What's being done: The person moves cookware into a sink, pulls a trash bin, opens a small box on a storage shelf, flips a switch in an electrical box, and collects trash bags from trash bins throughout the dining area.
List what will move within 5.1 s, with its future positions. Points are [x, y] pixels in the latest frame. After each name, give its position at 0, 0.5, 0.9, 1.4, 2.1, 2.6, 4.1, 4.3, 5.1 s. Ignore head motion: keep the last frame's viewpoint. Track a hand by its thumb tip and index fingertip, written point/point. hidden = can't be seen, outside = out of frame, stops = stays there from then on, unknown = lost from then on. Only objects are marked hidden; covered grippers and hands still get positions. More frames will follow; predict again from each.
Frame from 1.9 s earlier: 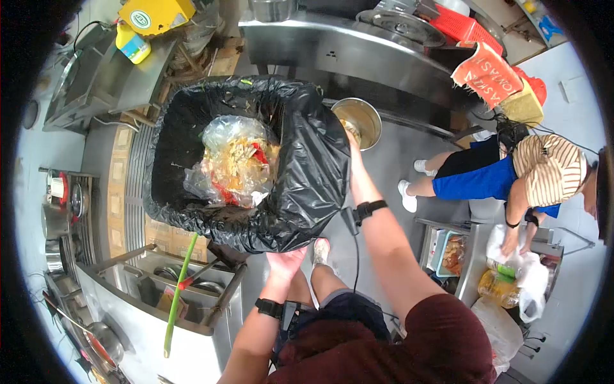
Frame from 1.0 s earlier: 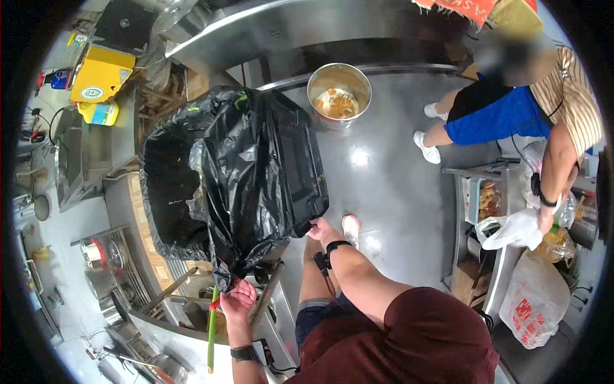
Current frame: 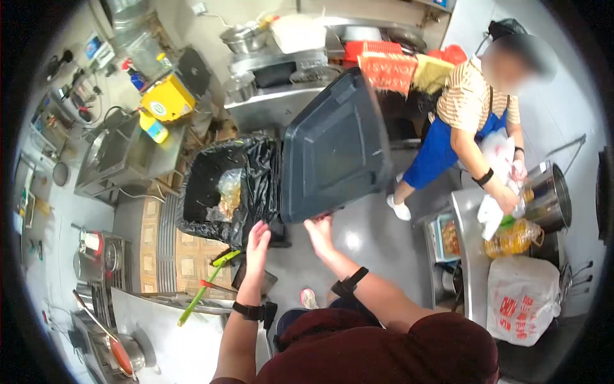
dark gray wheeled trash bin: [283, 173] [218, 166] [228, 188] [239, 191] [316, 242] [340, 325] outside outside outside
black bin liner: [230, 192] [230, 192] [230, 192] [243, 234] [262, 238] [278, 309] outside outside hidden
left hand: [264, 234]/[259, 223] [215, 250]/[213, 245] [264, 342]/[263, 341] [363, 372]/[364, 370] outside outside outside outside unknown
right hand: [308, 222]/[319, 208] [287, 211]/[282, 206] [285, 183]/[271, 175] [290, 190]/[287, 187] [331, 272]/[329, 266] [349, 359]/[350, 352] outside outside outside

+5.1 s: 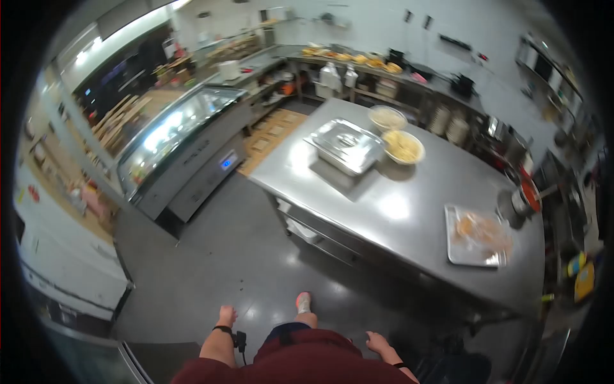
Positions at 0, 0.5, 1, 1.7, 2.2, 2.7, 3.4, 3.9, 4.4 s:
left hand: [233, 307]/[232, 305] [197, 295]/[200, 296] [181, 261]/[187, 264] [166, 265]/[169, 267] [140, 298]/[143, 300] [117, 321]/[120, 323] unknown
right hand: [368, 339]/[367, 331] [294, 256]/[292, 253] [228, 168]/[227, 167] [179, 171]/[184, 170] [131, 223]/[133, 223] [91, 268]/[93, 266] unknown

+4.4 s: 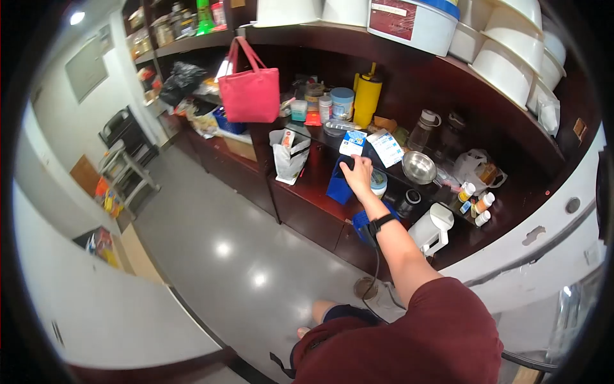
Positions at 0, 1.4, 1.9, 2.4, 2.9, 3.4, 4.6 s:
small blue and white box: [353, 144] [245, 114] [242, 110] [252, 130] [254, 124] [249, 121] [240, 108]
white printed packet: [386, 148] [386, 148] [380, 141] [281, 149] [292, 142] [275, 154] hidden
left hand: [173, 368]/[165, 379] [253, 152]/[254, 124] [253, 144]/[250, 120] [260, 158]/[269, 140] [259, 154]/[266, 132] [258, 152]/[257, 128] [254, 142]/[252, 120]
right hand: [342, 161]/[353, 151] [291, 123]/[292, 130] [366, 135]/[380, 121] [280, 131]/[287, 122] [274, 128]/[282, 124] [267, 142]/[271, 131] [251, 133]/[255, 120]

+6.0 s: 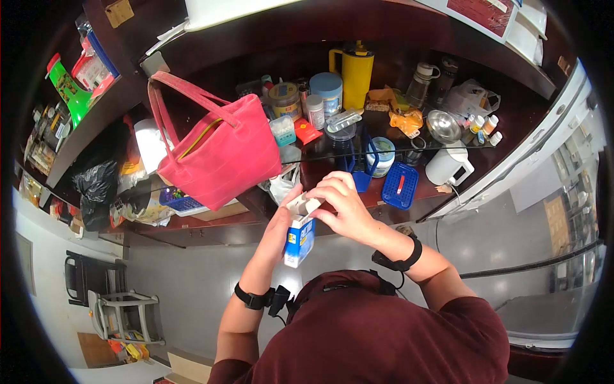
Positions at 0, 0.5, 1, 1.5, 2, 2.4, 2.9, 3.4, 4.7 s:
small blue and white box: [299, 235] [298, 227] [300, 230] [298, 242] [285, 229] [291, 205] [296, 204] [327, 198] [370, 126]
left hand: [282, 206]/[300, 190] [300, 253]/[277, 174] [305, 247]/[286, 174] [269, 218]/[274, 172] [257, 194]/[283, 193] [293, 227]/[284, 196] [299, 232]/[291, 197] [330, 223]/[323, 183] [265, 370]/[269, 367]
right hand: [314, 219]/[309, 199] [324, 215]/[314, 207] [314, 213]/[307, 195] [311, 251]/[293, 203] [301, 225]/[300, 194] [316, 197]/[315, 176] [320, 199]/[320, 178] [365, 207]/[366, 188] [299, 240]/[291, 233]

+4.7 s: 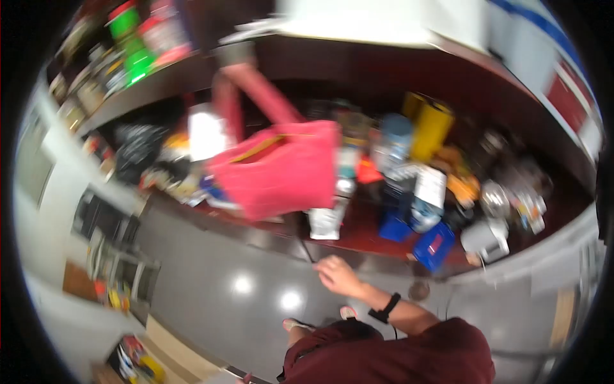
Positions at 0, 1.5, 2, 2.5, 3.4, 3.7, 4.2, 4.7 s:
gray electrical box door: hidden [32, 168] [32, 168] [33, 168] [36, 167] [32, 178] [32, 184] [39, 171]
circuit breaker switch: hidden hidden hidden hidden [42, 157] [38, 166] [36, 168] hidden

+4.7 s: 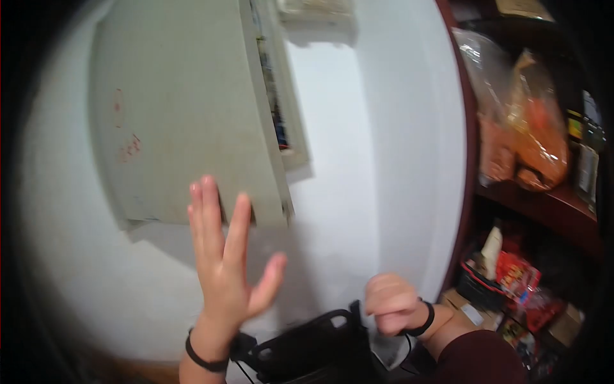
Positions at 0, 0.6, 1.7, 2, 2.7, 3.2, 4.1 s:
gray electrical box door: [187, 115] [294, 159] hidden hidden hidden hidden hidden
left hand: [271, 253]/[234, 191] [352, 221]/[334, 197] unknown
right hand: [372, 303]/[368, 307] outside unknown

